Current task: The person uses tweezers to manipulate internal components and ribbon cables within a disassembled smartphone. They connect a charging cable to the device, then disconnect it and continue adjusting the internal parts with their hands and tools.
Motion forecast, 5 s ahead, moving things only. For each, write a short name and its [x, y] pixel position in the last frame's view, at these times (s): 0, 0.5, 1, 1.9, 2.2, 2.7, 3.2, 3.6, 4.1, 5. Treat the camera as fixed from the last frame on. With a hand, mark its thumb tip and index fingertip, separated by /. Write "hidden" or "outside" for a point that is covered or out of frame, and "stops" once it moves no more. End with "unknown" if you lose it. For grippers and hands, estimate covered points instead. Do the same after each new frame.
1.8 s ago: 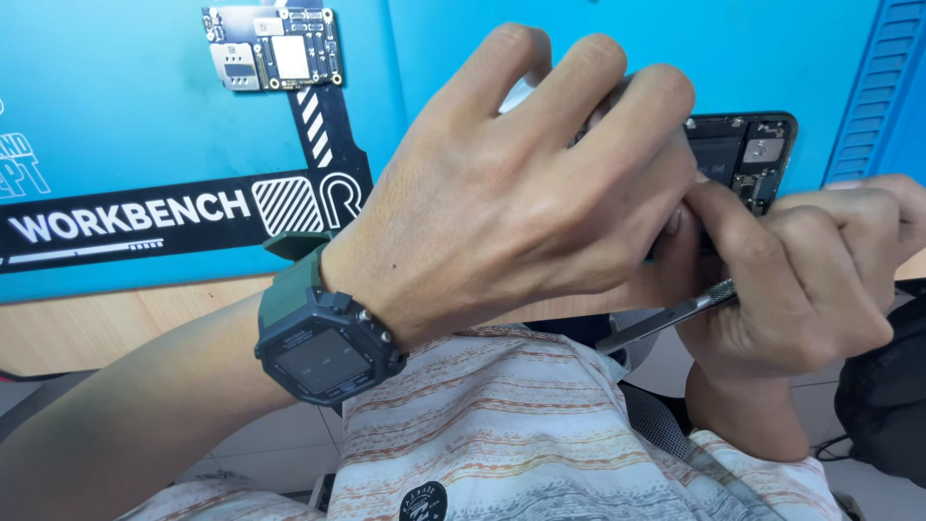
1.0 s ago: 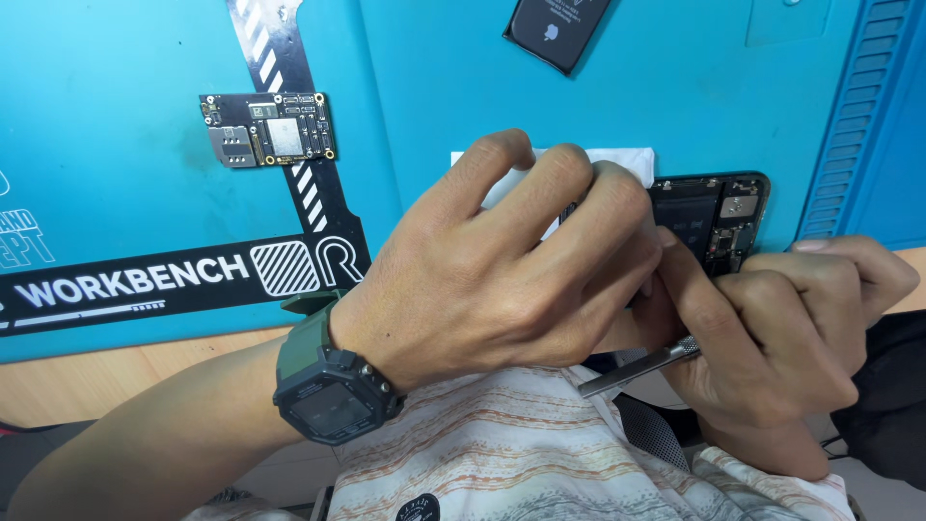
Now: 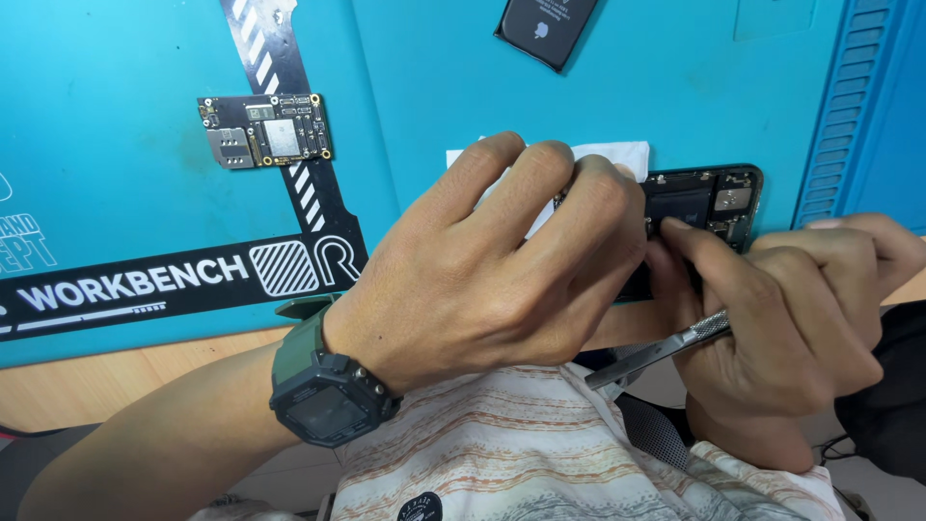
dark phone logic board with gray chip: hidden [563, 199] [560, 206] [558, 211] [554, 209] [554, 209] [556, 199] [579, 202] [599, 204] [618, 219]
slim metal tool with knurled grip: [706, 327] [695, 328] [693, 328] [695, 327] [699, 320] [700, 320] [684, 326] [679, 327] [676, 323] [689, 328]
left hand: [615, 227]/[583, 222] [635, 255]/[574, 249] [639, 259]/[582, 248] [643, 271]/[574, 257] [649, 275]/[578, 242] [639, 270]/[573, 251] [671, 285]/[574, 241] [670, 275]/[574, 237] [632, 418]/[568, 266] [732, 472]/[560, 220]
right hand: [650, 240]/[677, 242] [646, 256]/[665, 237] [653, 239]/[667, 234] [658, 243]/[664, 236] [643, 247]/[662, 231] [636, 262]/[667, 231] [639, 245]/[666, 240] [677, 247]/[669, 240] [639, 267]/[652, 235] [648, 259]/[655, 244]

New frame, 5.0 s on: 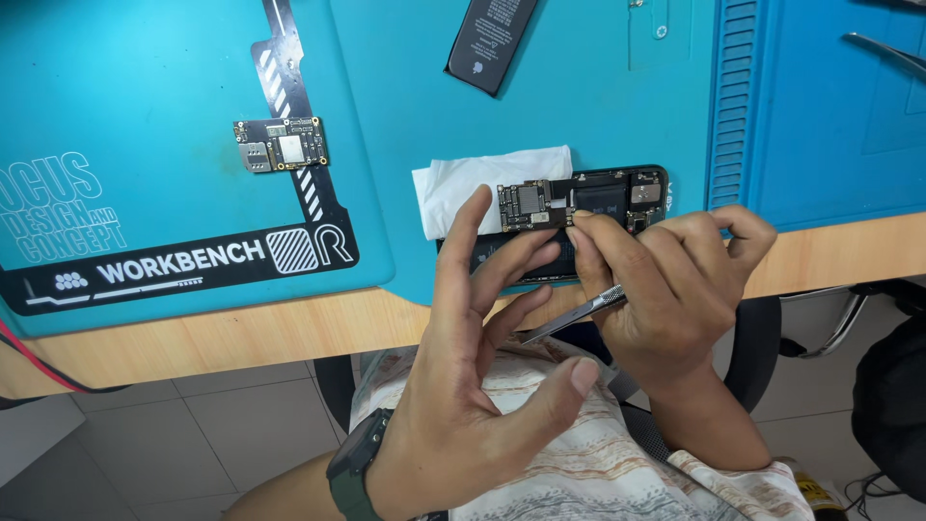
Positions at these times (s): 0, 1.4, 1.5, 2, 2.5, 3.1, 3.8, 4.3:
left hand: [591, 374]/[485, 202] [546, 283]/[496, 180] [542, 262]/[500, 185] [520, 228]/[503, 195] [519, 230]/[505, 206] [523, 229]/[507, 203] [513, 226]/[505, 206] [515, 227]/[507, 211]
right hand: [570, 239]/[585, 231] [573, 258]/[576, 234] [572, 253]/[572, 235] [576, 248]/[578, 234] [581, 235]/[575, 234] [581, 253]/[578, 236] [588, 258]/[577, 236] [580, 262]/[577, 236]

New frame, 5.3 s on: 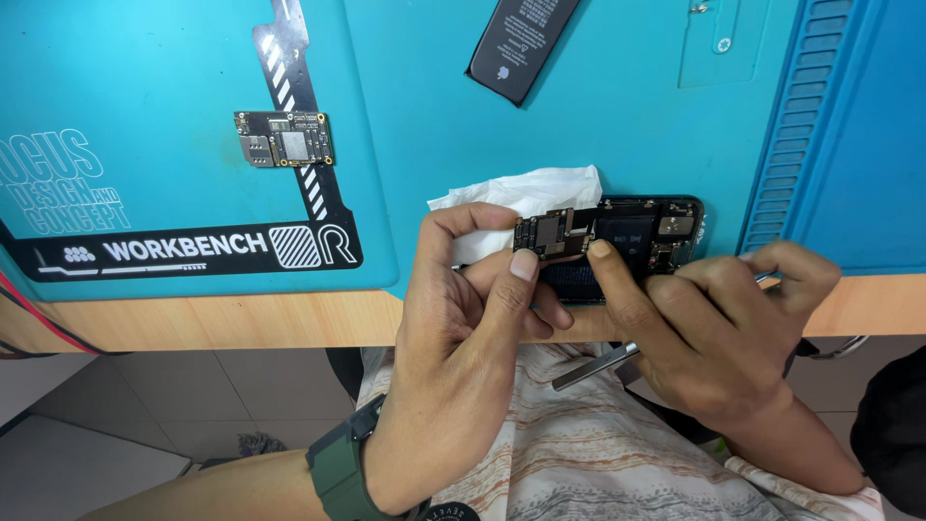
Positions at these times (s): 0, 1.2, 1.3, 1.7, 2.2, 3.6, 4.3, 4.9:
dark phone logic board with gray chip: [554, 234] [553, 239] [553, 238] [554, 235] [553, 243] [533, 256] [547, 243] [550, 270]
slim metal tool with knurled grip: [628, 350] [639, 349] [639, 350] [638, 345] [688, 344] [767, 246] [775, 248] [775, 248]
left hand: [526, 264]/[522, 233] [528, 266]/[521, 233] [528, 268]/[521, 233] [527, 267]/[520, 233] [534, 290]/[522, 230] [490, 290]/[527, 266] [533, 307]/[515, 262] [504, 311]/[487, 266]
right hand: [626, 307]/[595, 270] [610, 307]/[599, 268] [585, 319]/[598, 266] [606, 297]/[595, 257] [644, 277]/[657, 253] [742, 227]/[777, 212] [775, 227]/[846, 208] outside

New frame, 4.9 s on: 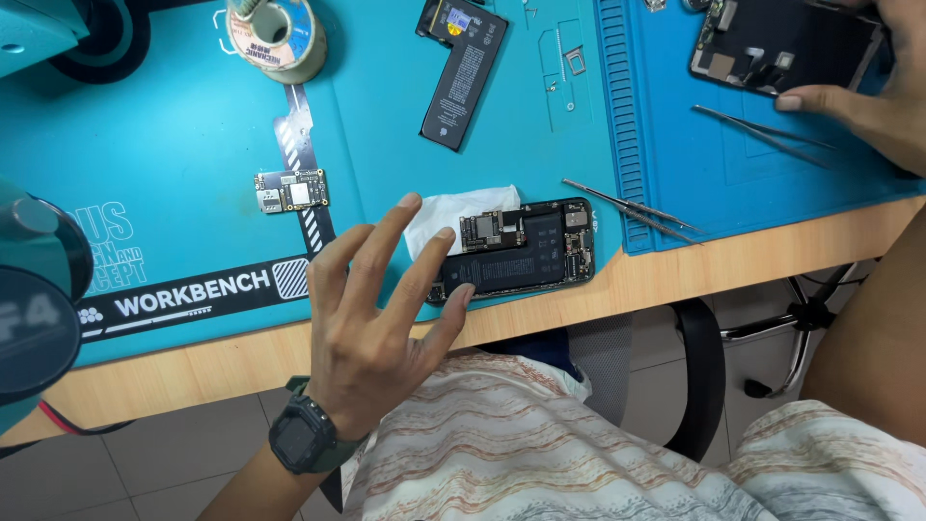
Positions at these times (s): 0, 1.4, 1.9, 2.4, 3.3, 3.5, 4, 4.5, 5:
black phone display panel: [789, 43] [520, 195] [499, 186] [512, 190] [522, 198] stops
left hand: [467, 291]/[449, 244] [514, 218]/[522, 190] [490, 224]/[505, 186] [492, 218]/[506, 186] [484, 221]/[502, 175] [484, 221]/[500, 173] [479, 222]/[498, 170] [461, 232]/[500, 172] [475, 221]/[499, 171]
right hand: [790, 101]/outside [569, 173]/[560, 185] [558, 197]/[573, 166] [505, 282]/[510, 252] [499, 285]/[504, 252] [499, 282]/[504, 251] [498, 283]/[503, 254] [493, 284]/[504, 250] [502, 286]/[502, 258]

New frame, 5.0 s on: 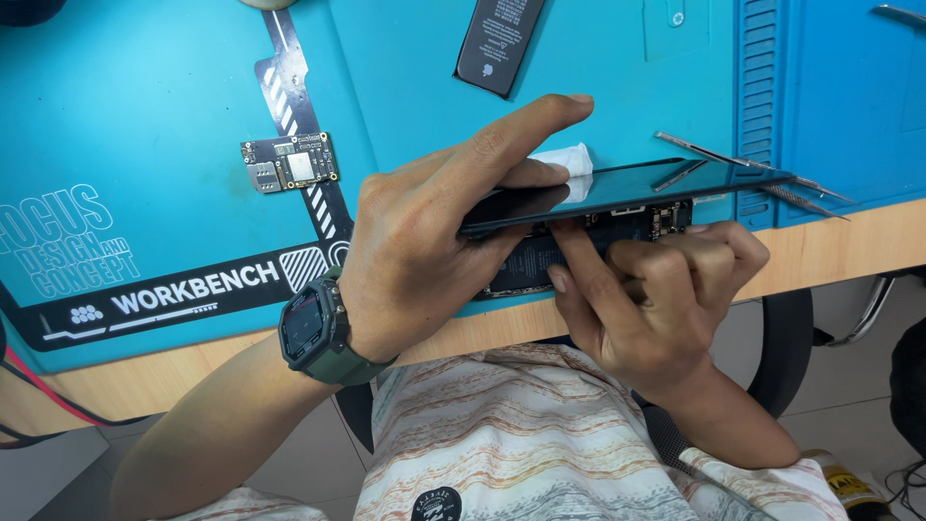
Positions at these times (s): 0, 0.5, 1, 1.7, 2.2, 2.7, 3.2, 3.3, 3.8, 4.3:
left hand: [527, 193]/[573, 129] [528, 197]/[572, 132] [538, 196]/[574, 126] [539, 202]/[572, 122] [533, 210]/[574, 126] [546, 204]/[574, 123] [541, 213]/[573, 128] [536, 214]/[573, 131] [542, 207]/[571, 127] [531, 218]/[570, 117]
right hand: [562, 279]/[560, 237] [545, 283]/[569, 231] [550, 267]/[573, 225] [556, 260]/[576, 220] [549, 282]/[571, 228] [550, 280]/[571, 229] [546, 271]/[574, 227] [549, 281]/[572, 229] [545, 278]/[573, 228] [552, 284]/[554, 237]

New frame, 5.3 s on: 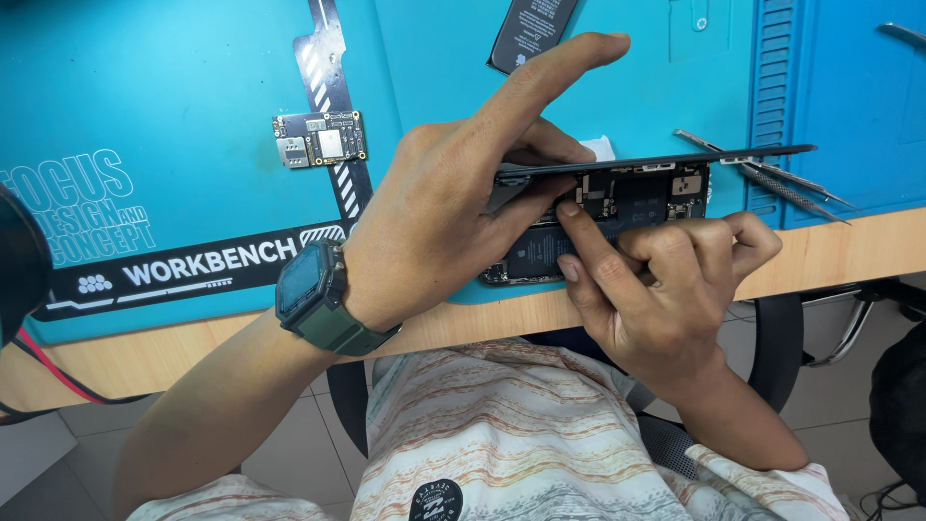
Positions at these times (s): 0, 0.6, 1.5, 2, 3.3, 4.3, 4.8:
right hand: [569, 262]/[570, 220] [569, 258]/[566, 220] [580, 251]/[569, 219] [572, 244]/[566, 218] [547, 252]/[573, 225] [523, 310]/[564, 219] [534, 297]/[564, 217]

